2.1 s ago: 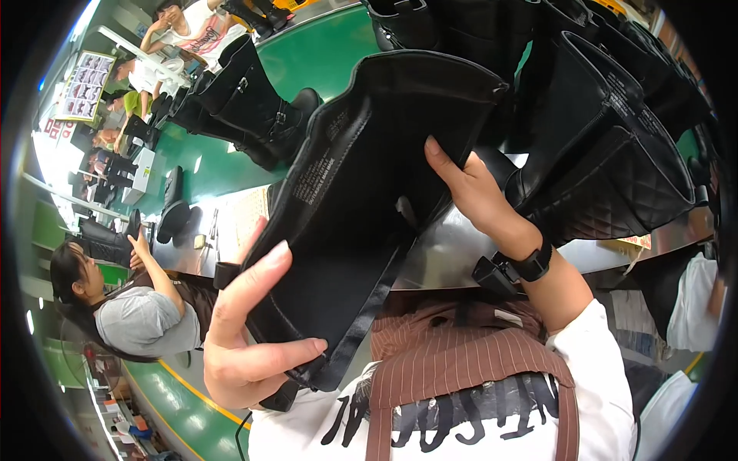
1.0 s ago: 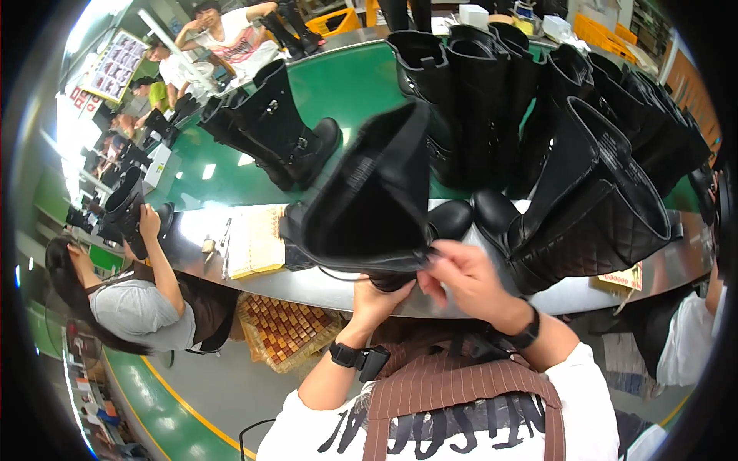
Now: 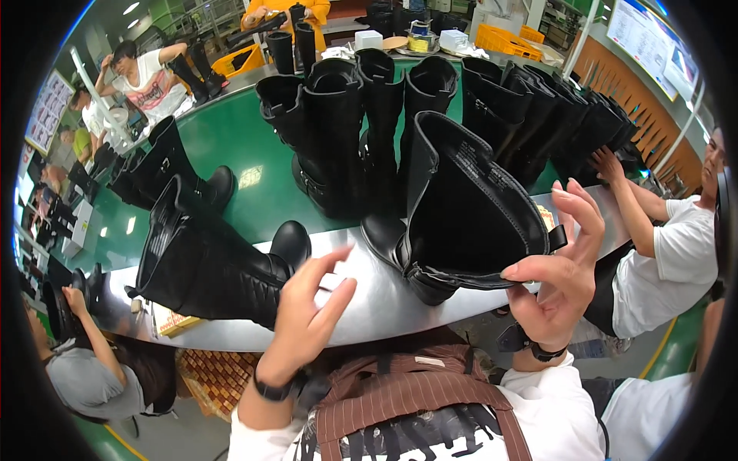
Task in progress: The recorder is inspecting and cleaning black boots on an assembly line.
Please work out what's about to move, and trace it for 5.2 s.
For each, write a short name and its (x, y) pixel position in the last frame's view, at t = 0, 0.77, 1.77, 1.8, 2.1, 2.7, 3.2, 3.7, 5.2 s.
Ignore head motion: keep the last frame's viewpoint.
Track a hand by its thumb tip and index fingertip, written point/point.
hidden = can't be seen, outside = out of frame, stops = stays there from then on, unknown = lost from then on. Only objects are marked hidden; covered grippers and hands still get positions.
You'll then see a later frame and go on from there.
black quilted tall boot: (467, 219) (466, 216) (460, 223) (459, 223) (457, 221) (434, 217) (435, 217) (444, 217) (469, 225)
left hand: (358, 282)/(348, 253) (397, 281)/(377, 261) (420, 148)/(430, 151) (419, 149)/(430, 153) (406, 152)/(420, 156) (401, 160)/(401, 153) (402, 157)/(401, 152) (410, 161)/(408, 154) (419, 172)/(421, 162)
right hand: (516, 287)/(507, 272) (484, 291)/(567, 212) (449, 203)/(486, 179) (445, 195)/(488, 173) (459, 191)/(488, 171) (567, 195)/(570, 196) (534, 240)/(537, 229) (532, 239)/(533, 237) (437, 143)/(450, 139)

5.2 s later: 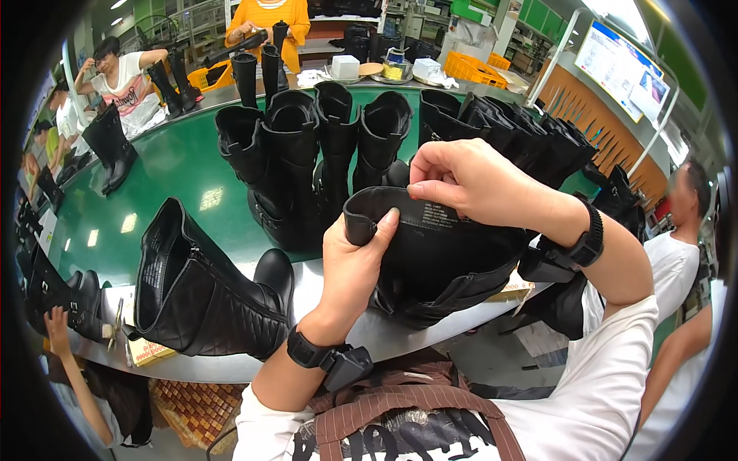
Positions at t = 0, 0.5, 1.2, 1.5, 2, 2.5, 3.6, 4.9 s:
black quilted tall boot: (210, 294) (210, 294) (210, 294) (210, 294) (210, 294) (199, 252) (109, 142) hidden
black quilted tall boot: (438, 259) (438, 257) (429, 258) (437, 253) (436, 246) (278, 262) (143, 137) hidden
small round red sticker: hidden (415, 192) (416, 191) (418, 188) (437, 175) (284, 176) hidden hidden
left hand: (397, 215)/(397, 204) (397, 217)/(395, 206) (399, 217)/(399, 206) (397, 210)/(394, 197) (299, 365)/(268, 377) (350, 355)/(284, 311) (138, 149)/(124, 152) unknown
right hand: (415, 190)/(426, 185) (430, 181)/(435, 170) (429, 182)/(430, 164) (564, 240)/(537, 204) (419, 313)/(421, 296) (342, 352)/(336, 294) (393, 332)/(392, 323) (376, 330)/(379, 326)

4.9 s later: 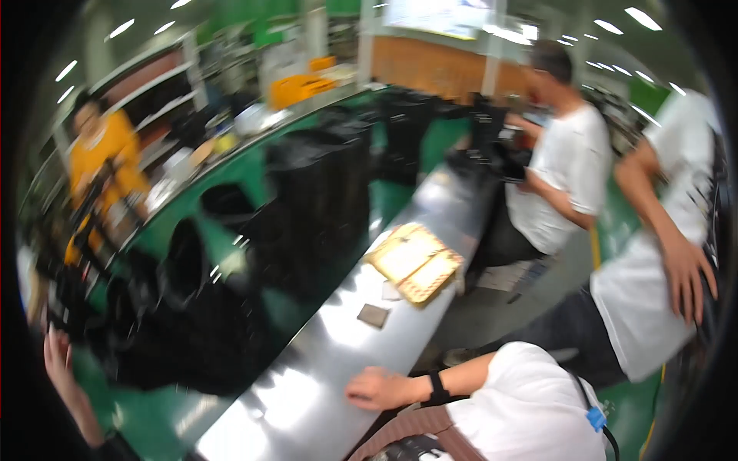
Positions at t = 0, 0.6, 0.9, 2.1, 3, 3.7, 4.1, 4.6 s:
black quilted tall boot: (142, 376) (142, 376) (122, 366) (243, 438) outside outside outside (224, 419)
black quilted tall boot: (170, 359) (170, 359) (137, 337) (235, 354) (354, 308) stops
right hand: (355, 400)/(355, 395) (360, 398)/(362, 395) (359, 396)/(362, 393) (307, 401)/(294, 386) (412, 393)/(406, 369) (228, 390)/(251, 399) (231, 392)/(245, 403) (265, 409)/(257, 399)

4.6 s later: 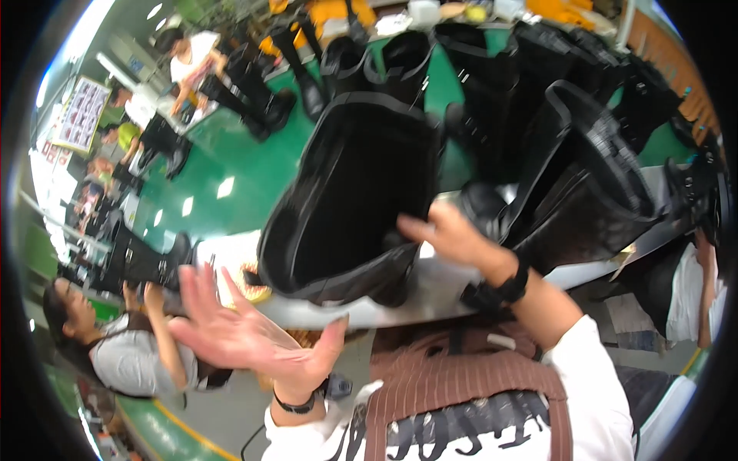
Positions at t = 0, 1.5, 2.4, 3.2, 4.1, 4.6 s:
black quilted tall boot: (352, 207) (348, 213) (322, 214) stops
black quilted tall boot: (577, 190) (577, 190) (582, 194) (529, 180) (586, 194) (604, 180)
left hand: (333, 312)/(175, 321) (401, 281)/(380, 259) (371, 306)/(361, 310) (470, 256)/(467, 263) (512, 252)/(508, 269) (554, 226)/(553, 255)
right hand: (401, 224)/(399, 214) (437, 292)/(429, 290) (523, 284)/(540, 238) (509, 281)/(536, 235) (520, 276)/(521, 257) (574, 264)/(607, 210)

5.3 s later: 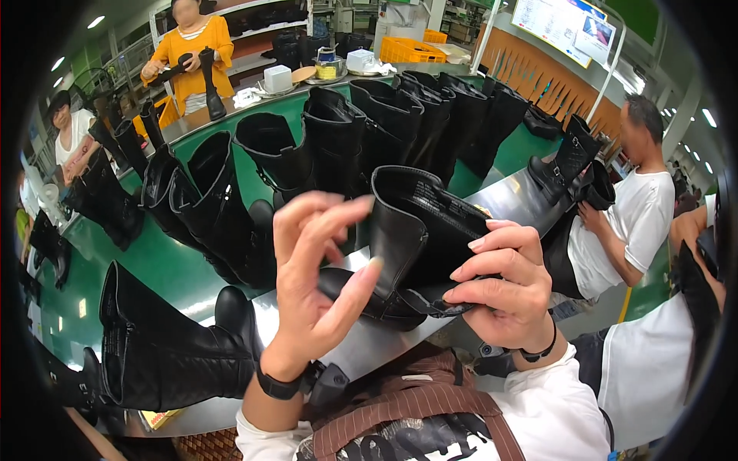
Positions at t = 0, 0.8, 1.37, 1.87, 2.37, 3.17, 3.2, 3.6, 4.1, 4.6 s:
black quilted tall boot: (421, 248) (424, 253) (415, 253) (422, 256) (426, 257) (441, 246) (441, 246) (430, 258) (438, 229) (439, 229)
left hand: (369, 264)/(362, 226) (410, 227)/(404, 228) (392, 230)/(386, 232) (403, 220)/(396, 223) (400, 227)/(397, 229) (398, 280)/(391, 268) (397, 280)/(391, 264) (360, 283)/(358, 235) (398, 291)/(390, 283) (433, 284)/(430, 295)
right hand: (474, 294)/(458, 292) (431, 250)/(440, 237) (451, 237)/(450, 221) (438, 245)/(437, 234) (436, 247)/(444, 227) (535, 173)/(529, 160) (528, 178)/(523, 160) (486, 321)/(492, 315) (468, 258)/(533, 187) (427, 303)/(424, 281)

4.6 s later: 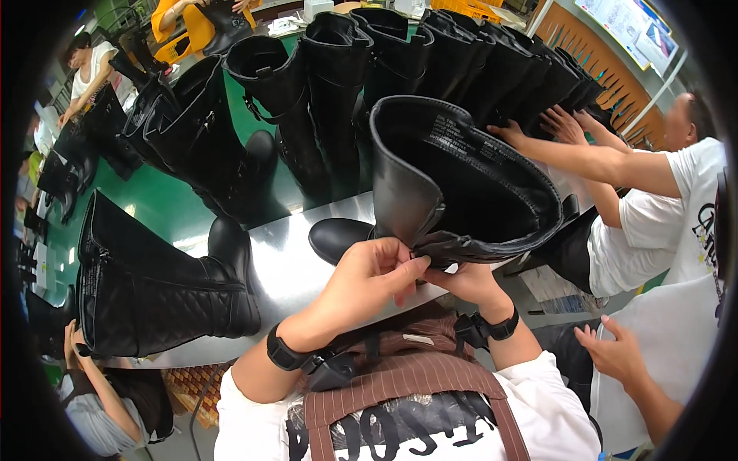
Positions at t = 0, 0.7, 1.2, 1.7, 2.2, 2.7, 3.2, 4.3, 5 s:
black quilted tall boot: (167, 286) (167, 286) (167, 286) (167, 286) (173, 272) (240, 309) (262, 307) (224, 345) hidden
black quilted tall boot: (450, 190) (458, 192) (461, 186) (469, 190) (457, 186) (430, 243) (446, 247) (498, 237) (312, 234)
left hand: (426, 257)/(421, 268) (447, 255)/(446, 288) (445, 253)/(449, 278) (470, 247)/(473, 273) (249, 313)/(221, 313) (313, 328)/(295, 301) (320, 339)/(322, 304) (311, 363)/(276, 324) (323, 325)/(304, 294)
right hand: (419, 274)/(421, 249) (527, 282)/(550, 196) (492, 260)/(538, 188) (416, 275)/(413, 250) (425, 289)/(414, 256) (405, 297)/(382, 280) (436, 299)/(392, 290) (462, 311)/(454, 257) (376, 311)/(366, 236)

